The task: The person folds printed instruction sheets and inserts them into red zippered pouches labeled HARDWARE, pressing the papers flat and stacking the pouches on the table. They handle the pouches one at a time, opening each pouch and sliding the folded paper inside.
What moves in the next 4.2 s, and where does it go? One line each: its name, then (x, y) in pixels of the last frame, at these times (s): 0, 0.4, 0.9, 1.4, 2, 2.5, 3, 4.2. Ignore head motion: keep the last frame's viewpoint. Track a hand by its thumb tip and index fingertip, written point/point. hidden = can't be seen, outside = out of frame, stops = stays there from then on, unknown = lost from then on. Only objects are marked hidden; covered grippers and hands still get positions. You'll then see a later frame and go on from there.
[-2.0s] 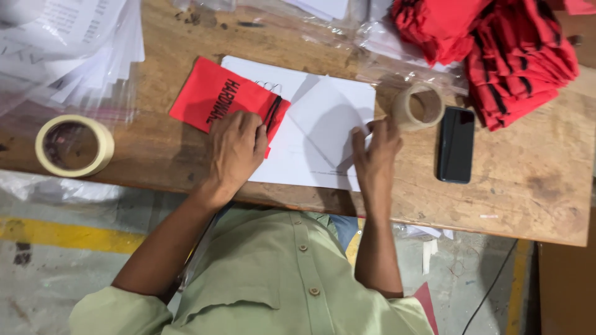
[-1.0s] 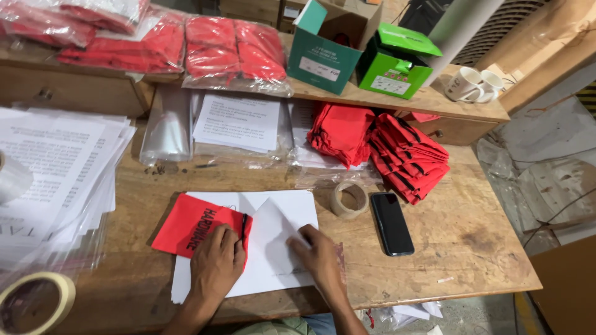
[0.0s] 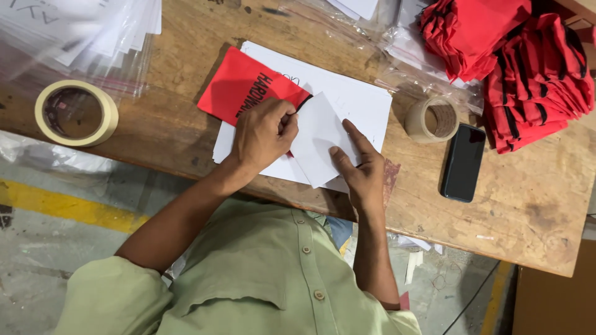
red HARDWARE pouch: (250, 91) (250, 85) (291, 62) (302, 89) (311, 107) (348, 103) (593, 86) hidden
folded white paper: (322, 138) (314, 145) (325, 139) (342, 136) hidden hidden hidden hidden
clear tape roll: (433, 120) (433, 120) (433, 120) (433, 120) (433, 120) (433, 120) (433, 120) outside
left hand: (296, 116)/(291, 114) (309, 101)/(306, 99) (309, 110)/(316, 102) (327, 132)/(335, 123) (333, 145)/(339, 134) (343, 144)/(352, 125) (340, 152)/(348, 136) (341, 159)/(341, 152)
right hand: (333, 152)/(344, 123) (327, 159)/(332, 130) (334, 152)/(357, 129) (331, 143)/(341, 134) (339, 142)/(359, 126) (380, 146)/(385, 130) outside outside

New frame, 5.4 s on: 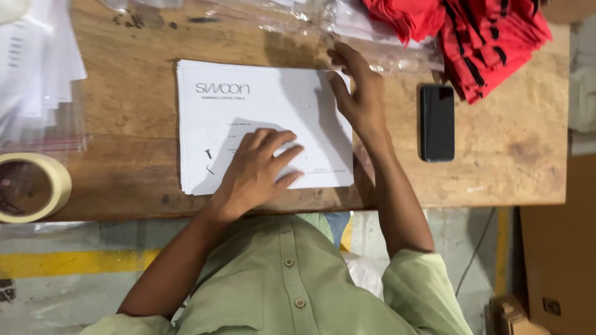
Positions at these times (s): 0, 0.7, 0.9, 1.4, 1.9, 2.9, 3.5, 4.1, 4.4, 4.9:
wood care instruction sheet: hidden outside outside outside outside outside (250, 58) (228, 69) stops
Swoon assembly instruction sheet: (266, 126) (266, 126) (266, 126) (266, 126) (266, 126) (266, 126) (266, 126) (266, 126) (291, 127) (297, 127)
left hand: (297, 169)/(296, 146) (295, 196)/(303, 159) (296, 196)/(305, 159) (298, 193)/(301, 165) (297, 200)/(297, 169) (295, 192)/(298, 167) (261, 138)/(265, 130) (230, 124)/(246, 103) (239, 132)/(247, 110) (248, 132)/(255, 116)
right hand: (332, 75)/(339, 44) outside outside outside outside outside (292, 132)/(285, 132) (334, 115)/(352, 77) (327, 121)/(341, 89) (335, 139)/(335, 133)

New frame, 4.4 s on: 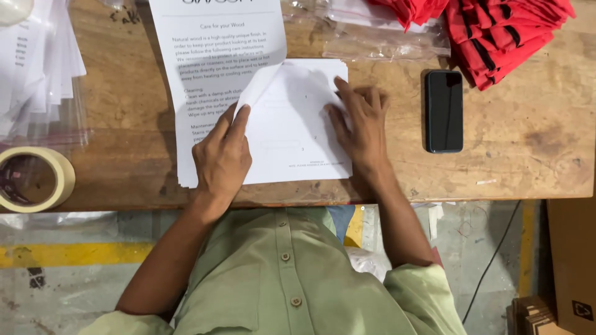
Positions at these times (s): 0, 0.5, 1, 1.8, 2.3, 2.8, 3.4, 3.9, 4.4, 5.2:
wood care instruction sheet: (222, 65) (222, 68) (261, 141) (198, 89) hidden hidden hidden hidden hidden hidden
Swoon assembly instruction sheet: (289, 121) (295, 121) (389, 75) (292, 107) (275, 106) (279, 104) (275, 101) (292, 112) (263, 103) (271, 109)
left hand: (238, 128)/(243, 106) (247, 128)/(253, 112) (254, 181)/(263, 172) (206, 140)/(221, 124) (207, 91)/(183, 65) (208, 94)/(192, 67) (207, 96)/(204, 73) (200, 113)/(202, 98) (195, 104)/(198, 91) (180, 90)/(178, 72)
right hand: (328, 114)/(340, 79) (338, 132)/(338, 125) (450, 103)/(445, 111) (352, 121)/(356, 111) (332, 106)/(338, 93) (333, 108)/(339, 98) (338, 97)/(366, 65) (362, 91)/(360, 84) (360, 110)/(367, 90) (327, 130)/(331, 109)

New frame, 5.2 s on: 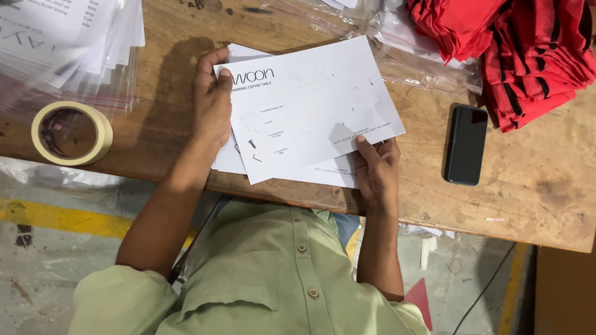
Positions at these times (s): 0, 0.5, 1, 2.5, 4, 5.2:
Swoon assembly instruction sheet: (309, 107) (298, 111) (279, 111) (271, 113) (269, 130) (308, 102)
left hand: (230, 70)/(232, 53) (231, 70)/(239, 63) (227, 66)/(239, 54) (233, 75)/(237, 59) (229, 83)/(222, 60) (308, 161)/(311, 143)
right hand: (361, 137)/(368, 118) (362, 145)/(373, 109) (287, 177)/(273, 145) (273, 167)/(277, 117) (295, 211)/(304, 178) (357, 124)/(360, 102)

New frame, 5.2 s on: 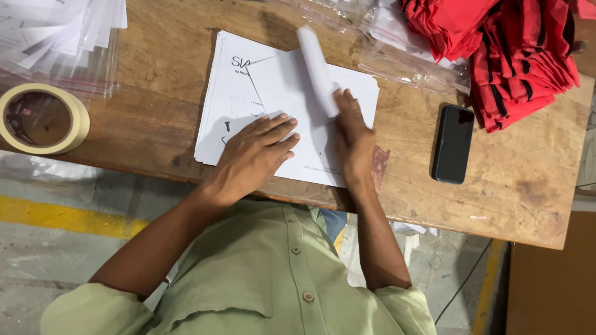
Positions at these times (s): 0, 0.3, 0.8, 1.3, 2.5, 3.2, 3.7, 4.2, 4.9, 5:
Swoon assembly instruction sheet: (293, 93) (295, 89) (297, 88) (296, 85) (298, 81) (296, 84) (302, 100) (298, 95) (316, 104) (315, 101)
red HARDWARE pouch: hidden hidden hidden hidden hidden hidden hidden hidden (485, 0) outside
left hand: (292, 156)/(296, 137) (290, 152)/(291, 139) (290, 147)/(288, 133) (289, 144)/(287, 132) (279, 142)/(292, 131) (297, 134)/(295, 138) (279, 88)/(279, 100) (286, 79)/(282, 81) (299, 76)/(303, 67) (299, 75)/(302, 65)
right hand: (343, 118)/(347, 95) (321, 129)/(311, 107) (318, 131)/(302, 109) (316, 130)/(301, 108) (341, 128)/(351, 87) (341, 151)/(341, 119) (337, 143)/(338, 121) (320, 110)/(319, 79) outside/(474, 5) outside

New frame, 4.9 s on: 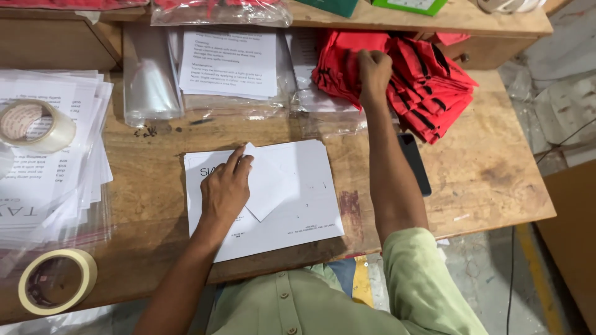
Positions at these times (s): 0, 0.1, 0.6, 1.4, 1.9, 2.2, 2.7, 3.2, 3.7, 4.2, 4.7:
Swoon assembly instruction sheet: (268, 181) (267, 180) (261, 190) (205, 182) (211, 192) (289, 177) (307, 140) (302, 139) (321, 138) (315, 196) (314, 193)
red HARDWARE pouch: (354, 61) (353, 57) (270, 145) (266, 172) (258, 190) (258, 190) (232, 191) (248, 172) (248, 182) stops
left hand: (247, 168)/(246, 160) (246, 167)/(245, 159) (252, 165)/(242, 142) (171, 167)/(169, 153) (166, 183)/(175, 175) (284, 171)/(300, 166) (274, 183)/(271, 180) (270, 198)/(269, 192) (274, 199)/(268, 194) (271, 195)/(269, 188) (271, 198)/(272, 188)
right hand: (354, 54)/(354, 63) (375, 41)/(372, 52) (316, 143)/(305, 137) (295, 178)/(296, 167) (301, 185)/(313, 166) (301, 192)/(318, 147) (298, 168)/(321, 144) (295, 170)/(311, 141) (307, 164)/(325, 142) (328, 213)/(325, 197) (330, 207)/(322, 193)

